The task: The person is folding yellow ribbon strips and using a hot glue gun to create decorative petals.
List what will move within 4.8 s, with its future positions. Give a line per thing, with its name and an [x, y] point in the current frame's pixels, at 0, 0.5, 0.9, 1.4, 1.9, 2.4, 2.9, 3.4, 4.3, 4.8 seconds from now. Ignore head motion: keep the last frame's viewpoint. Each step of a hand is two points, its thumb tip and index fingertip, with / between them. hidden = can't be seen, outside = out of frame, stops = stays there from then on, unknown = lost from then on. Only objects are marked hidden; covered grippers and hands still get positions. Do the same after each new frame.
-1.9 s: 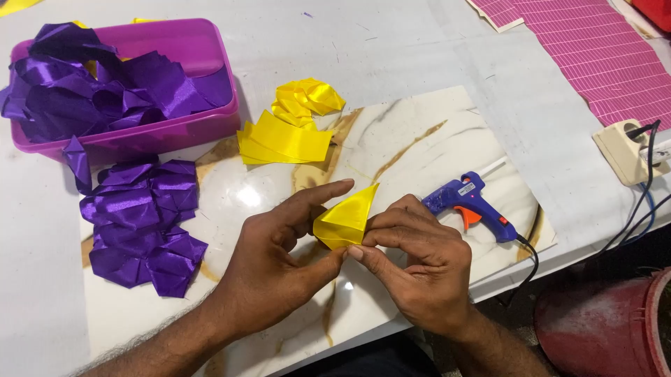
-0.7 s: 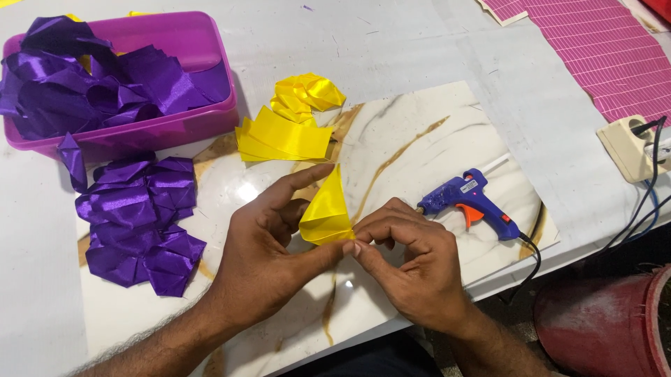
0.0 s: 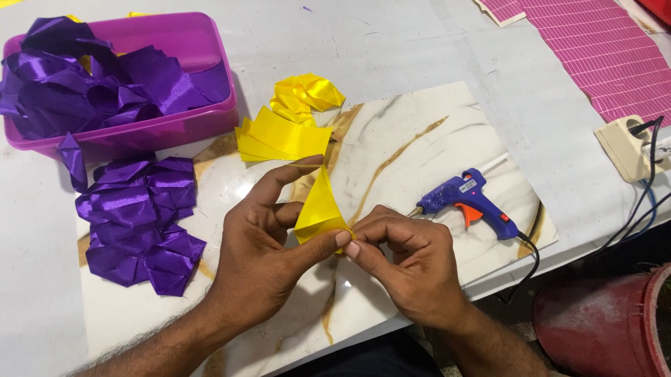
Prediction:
folded yellow satin ribbon petal: [320, 212] [320, 213] [318, 210] [320, 212] [320, 211] [335, 194] [336, 190] [335, 192] [333, 190] [337, 195]
left hand: [347, 238]/[323, 164] [346, 236]/[323, 166] [344, 236]/[318, 167] [345, 237]/[321, 168] [346, 234]/[320, 166] [346, 238]/[341, 219] [338, 235]/[344, 227] [343, 234]/[344, 224] [334, 231]/[342, 227] [336, 233]/[344, 235]
right hand: [347, 244]/[348, 253] [343, 246]/[346, 257] [348, 244]/[347, 249] [345, 249]/[342, 251] [351, 241]/[348, 244] [356, 229]/[350, 230] [356, 231]/[351, 232] [356, 233]/[353, 232] [462, 231]/[476, 210] [456, 219]/[482, 199]

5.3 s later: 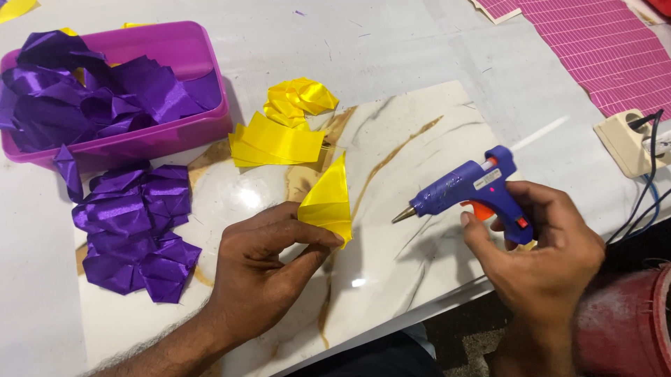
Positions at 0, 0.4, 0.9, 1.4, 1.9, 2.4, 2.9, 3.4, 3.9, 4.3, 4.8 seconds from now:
folded yellow satin ribbon petal: [328, 202] [331, 204] [330, 204] [331, 204] [331, 204] [327, 202] [326, 206] [333, 210] [337, 214] stops
blue hot glue gun: [480, 190] [459, 206] [448, 212] [452, 207] [455, 206] [452, 181] [450, 189] stops
left hand: [330, 239]/[335, 243] [330, 244]/[338, 246] [329, 242]/[337, 247] [332, 242]/[337, 247] [330, 244]/[338, 247] [333, 240]/[329, 202] [337, 242]/[320, 176] [338, 251]/[320, 181] [343, 252]/[326, 182] [344, 252]/[325, 182] [345, 251]/[328, 186]
right hand: [472, 208]/[510, 184] [454, 214]/[505, 201] [453, 222]/[495, 209] [454, 214]/[498, 206] [458, 214]/[500, 205] [457, 201]/[477, 178] [416, 236]/[430, 213] [349, 249]/[351, 242] [352, 244]/[354, 246] [350, 242]/[351, 246] [349, 239]/[360, 248]

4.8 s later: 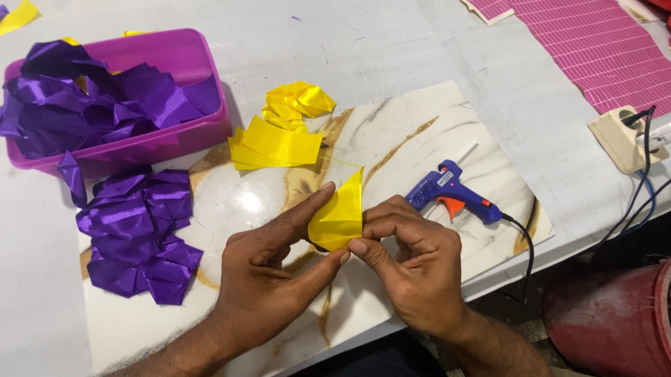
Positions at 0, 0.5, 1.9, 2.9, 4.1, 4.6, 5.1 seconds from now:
folded yellow satin ribbon petal: [339, 216] [337, 215] [327, 210] [330, 212] [332, 234] [333, 240] [334, 247]
left hand: [344, 250]/[325, 187] [344, 253]/[327, 190] [335, 247]/[315, 181] [337, 247]/[321, 184] [334, 240]/[321, 195] [330, 237]/[329, 211] [330, 237]/[327, 203]
right hand: [347, 238]/[358, 247] [348, 237]/[356, 244] [350, 244]/[351, 232] [347, 237]/[348, 241] [338, 224]/[343, 219] [343, 221]/[343, 216] [341, 227]/[341, 219]

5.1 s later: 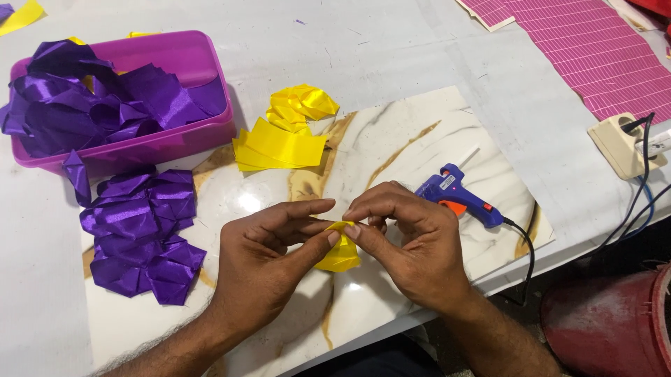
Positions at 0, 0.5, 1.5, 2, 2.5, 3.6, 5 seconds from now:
right hand: [346, 228]/[347, 220] [358, 234]/[348, 232] [344, 247]/[347, 233] [349, 243]/[344, 235] [349, 237]/[340, 229] [339, 236]/[339, 245] [345, 239]/[347, 249]

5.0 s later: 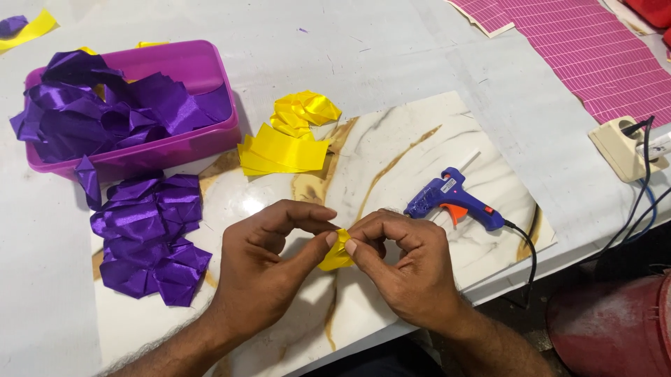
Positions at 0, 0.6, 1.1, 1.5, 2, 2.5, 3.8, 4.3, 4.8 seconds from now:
folded yellow satin ribbon petal: [338, 250] [344, 247] [343, 249] [343, 249] [350, 255] stops
blue hot glue gun: [448, 195] [448, 195] [448, 195] [448, 195] [448, 195] [448, 195] [447, 194] [477, 189] [451, 208]
left hand: [332, 237]/[331, 219] [333, 241]/[345, 231] [336, 238]/[341, 227] [334, 230]/[338, 218] [342, 241]/[348, 230] [347, 249]/[352, 236] [338, 236]/[342, 225] stops
right hand: [347, 240]/[348, 250] [357, 244]/[354, 237] [427, 237]/[422, 227] [494, 200]/[498, 198] [364, 252]/[369, 229] [365, 240]/[362, 238] [444, 221]/[472, 191] [466, 210]/[512, 183] [446, 218]/[481, 208]

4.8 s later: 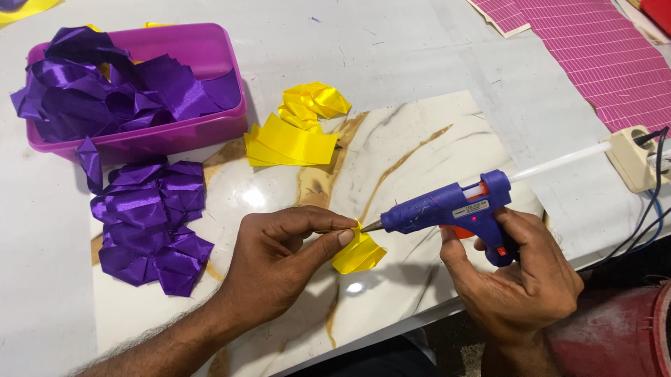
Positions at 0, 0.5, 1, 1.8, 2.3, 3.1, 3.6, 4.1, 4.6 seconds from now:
folded yellow satin ribbon petal: [358, 251] [355, 251] [358, 252] [358, 251] [356, 251] [341, 235] [347, 239] [342, 232] [343, 245]
blue hot glue gun: [463, 209] [464, 213] [459, 209] [466, 213] [466, 215] [470, 195] [479, 197] stops
left hand: [348, 236]/[353, 225] [348, 234]/[353, 225] [348, 237]/[353, 226] [348, 237]/[353, 225] [348, 238]/[353, 226] [340, 230]/[336, 203] [346, 240]/[343, 210] stops
right hand: [456, 220]/[493, 212] [465, 225]/[494, 217] [460, 221]/[488, 212] [466, 222]/[496, 219] [467, 227]/[500, 219] [468, 216]/[490, 193] [360, 244]/[362, 224] [358, 235]/[361, 237] [355, 234]/[357, 237]

